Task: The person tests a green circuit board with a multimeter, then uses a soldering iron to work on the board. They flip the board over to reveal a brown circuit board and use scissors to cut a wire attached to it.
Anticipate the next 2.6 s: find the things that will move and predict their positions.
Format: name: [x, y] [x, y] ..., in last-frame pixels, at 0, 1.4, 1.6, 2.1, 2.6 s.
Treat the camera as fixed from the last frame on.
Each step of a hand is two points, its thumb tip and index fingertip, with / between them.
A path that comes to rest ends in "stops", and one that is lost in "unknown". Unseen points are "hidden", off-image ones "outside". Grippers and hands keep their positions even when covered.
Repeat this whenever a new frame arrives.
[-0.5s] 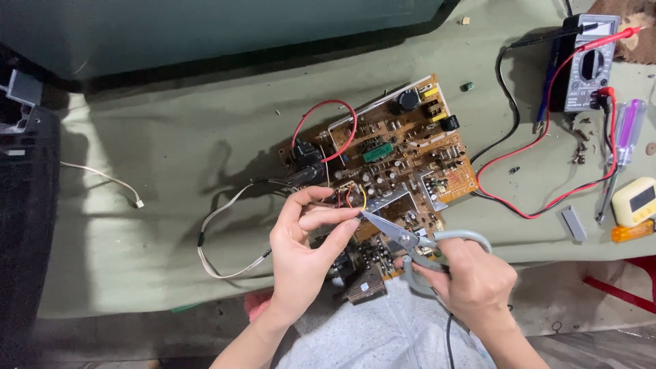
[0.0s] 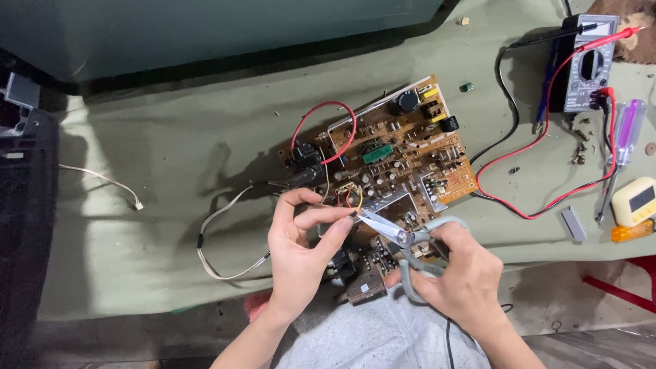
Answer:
grey-handled scissors: [404, 238] [391, 235] [390, 234] [389, 234] [503, 222]
left hand: [347, 221]/[328, 204] [338, 215]/[332, 207] [339, 214]/[323, 207] [338, 215]/[311, 208] [355, 231]/[332, 215]
right hand: [383, 272]/[443, 231] [377, 263]/[429, 226] [387, 260]/[429, 229] [390, 257]/[423, 232] [463, 241]/[525, 240]

